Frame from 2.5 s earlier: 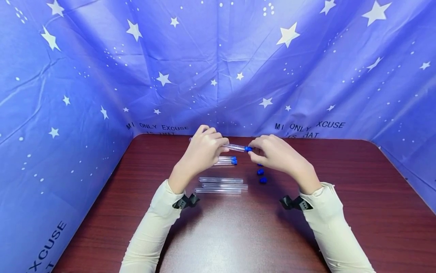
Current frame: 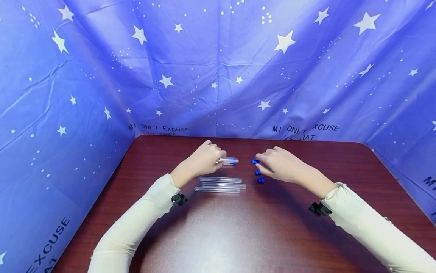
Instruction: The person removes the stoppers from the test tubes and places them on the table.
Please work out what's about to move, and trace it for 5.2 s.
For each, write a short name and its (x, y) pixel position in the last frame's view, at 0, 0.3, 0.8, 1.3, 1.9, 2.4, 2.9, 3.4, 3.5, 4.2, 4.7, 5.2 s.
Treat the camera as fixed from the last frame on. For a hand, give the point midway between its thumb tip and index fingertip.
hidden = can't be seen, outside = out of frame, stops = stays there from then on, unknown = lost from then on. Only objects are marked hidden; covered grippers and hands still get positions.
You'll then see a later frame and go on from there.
clear test tube: (213, 159) (213, 163) (214, 167) (215, 169) (215, 170) (215, 170) (215, 171) stops
blue stopper: (255, 162) (256, 171) (258, 180) (260, 185) stops
left hand: (227, 162) (228, 165) (227, 168) (228, 172) (229, 173) (229, 171) (230, 169) (230, 170) stops
right hand: (266, 166) (266, 174) (268, 182) (270, 187) (271, 187) (272, 188) (272, 188) (272, 188) (272, 188) (272, 187) (271, 187) (268, 186)

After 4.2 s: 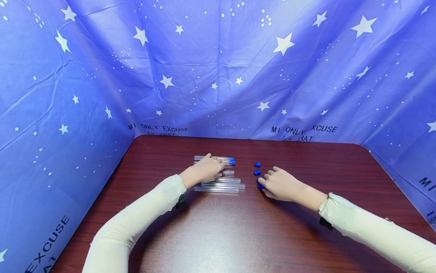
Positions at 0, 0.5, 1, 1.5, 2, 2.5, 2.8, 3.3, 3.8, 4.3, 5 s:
left hand: (229, 172) (229, 172) (228, 172) (228, 166) (224, 160) (223, 161) (223, 162) (223, 163) (223, 165) (223, 166) (223, 157)
right hand: (271, 187) (270, 187) (266, 186) (262, 177) (255, 162) (248, 157) (245, 158) (243, 162) (243, 166) (242, 167) (244, 156)

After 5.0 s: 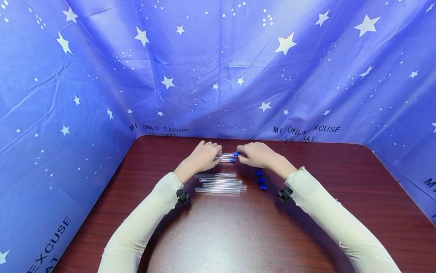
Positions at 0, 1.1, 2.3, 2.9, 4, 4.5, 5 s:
clear test tube: (216, 155) (223, 138) (220, 137) (221, 138) (220, 143) stops
blue stopper: (237, 154) (248, 142) (246, 141) (246, 144) stops
left hand: (224, 158) (233, 140) (242, 139) (243, 142) (241, 145) stops
right hand: (246, 157) (255, 145) (254, 143) (254, 146) (257, 150) stops

